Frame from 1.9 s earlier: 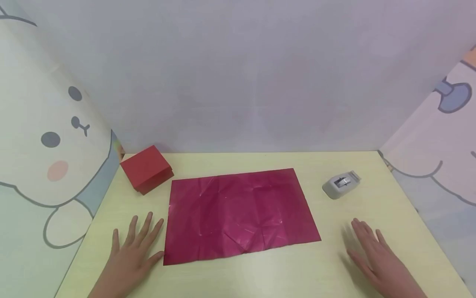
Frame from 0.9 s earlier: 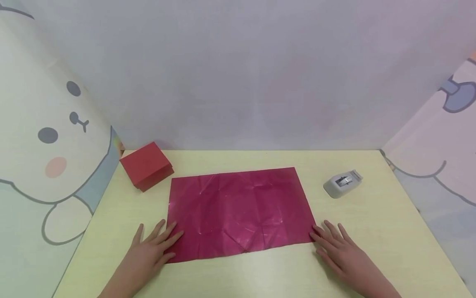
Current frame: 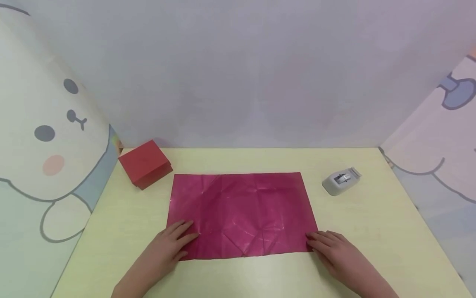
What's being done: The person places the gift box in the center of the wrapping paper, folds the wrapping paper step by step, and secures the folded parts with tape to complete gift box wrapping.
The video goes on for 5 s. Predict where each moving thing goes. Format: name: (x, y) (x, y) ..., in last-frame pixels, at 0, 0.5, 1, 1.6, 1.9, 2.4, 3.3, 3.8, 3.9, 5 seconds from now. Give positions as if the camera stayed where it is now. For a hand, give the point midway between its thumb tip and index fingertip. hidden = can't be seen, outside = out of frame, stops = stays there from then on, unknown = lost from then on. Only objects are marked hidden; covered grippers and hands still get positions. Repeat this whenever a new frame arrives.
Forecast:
left hand: (191, 249) (214, 245) (222, 247) (207, 244) (206, 241) (188, 218) (148, 190) (134, 185) (131, 183) (124, 174)
right hand: (309, 250) (297, 240) (288, 238) stops

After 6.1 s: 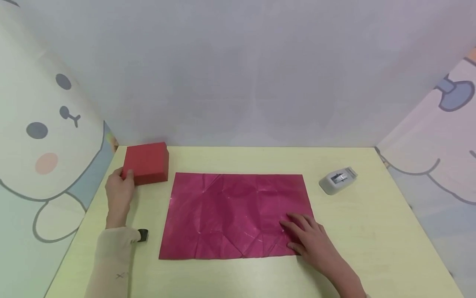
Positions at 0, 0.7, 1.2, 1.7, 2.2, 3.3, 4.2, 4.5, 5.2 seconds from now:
red gift box: (146, 164) (147, 166) (146, 165) (145, 165) (145, 165) (145, 166) (148, 163) (157, 163) (184, 172)
left hand: (120, 169) (136, 169) (144, 172) (145, 167) (157, 167) (153, 172) (154, 169) (162, 176) (183, 191)

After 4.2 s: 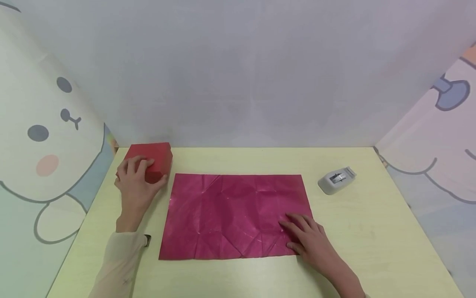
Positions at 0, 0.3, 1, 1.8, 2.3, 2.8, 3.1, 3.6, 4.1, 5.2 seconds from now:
red gift box: (148, 164) (157, 164) (183, 172) (220, 193) (234, 203) (236, 203) (236, 202) (238, 202) stops
left hand: (154, 170) (162, 177) (183, 192) (213, 217) (224, 229) (224, 228) (223, 226) (224, 225) (215, 210) (219, 211)
right hand: (284, 236) (284, 236) (284, 236) (284, 236) (284, 236) (284, 235) (284, 235) (284, 236) (285, 233) (262, 212)

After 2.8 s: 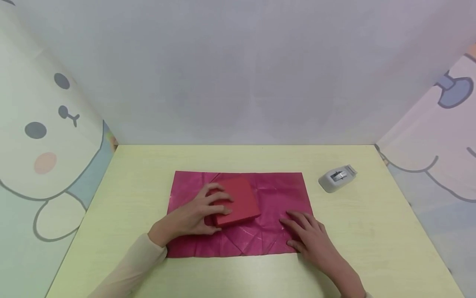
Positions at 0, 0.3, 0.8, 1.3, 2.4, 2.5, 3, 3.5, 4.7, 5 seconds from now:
left hand: (224, 226) (223, 225) (224, 223) (215, 209) (219, 209) (219, 209) (220, 209) (221, 209) (228, 211) (237, 219)
right hand: (284, 234) (284, 234) (284, 234) (285, 232) (262, 210) (262, 210) (264, 211) (263, 210) (273, 209) (291, 209)

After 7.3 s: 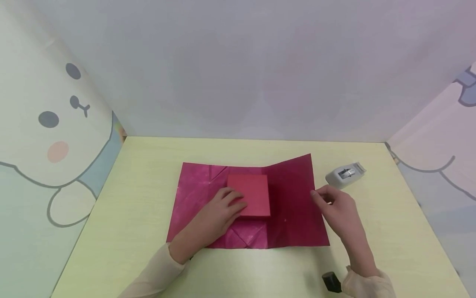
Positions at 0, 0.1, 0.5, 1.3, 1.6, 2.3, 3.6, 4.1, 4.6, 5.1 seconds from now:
magenta wrapping paper: (248, 206) (248, 206) (243, 207) (235, 207) (233, 207) (227, 206) stops
red gift box: (248, 196) (248, 196) (248, 196) (248, 196) (248, 196) (248, 196) (248, 196) (248, 196) (248, 196) (229, 195)
left hand: (244, 214) (244, 214) (244, 214) (244, 214) (244, 213) (243, 212) (235, 194) stops
right hand: (315, 198) (311, 197) (298, 194) (276, 192) (271, 192) (253, 195) (245, 199) (275, 192) (271, 193) (268, 190)

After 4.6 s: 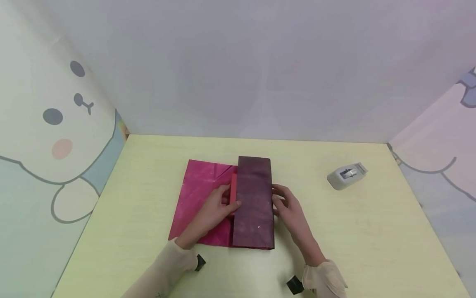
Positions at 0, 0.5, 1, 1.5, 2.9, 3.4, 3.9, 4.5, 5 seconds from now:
left hand: (238, 196) (237, 193) (236, 192) (236, 185) (236, 188) (238, 188) (236, 188) (199, 187) (182, 188)

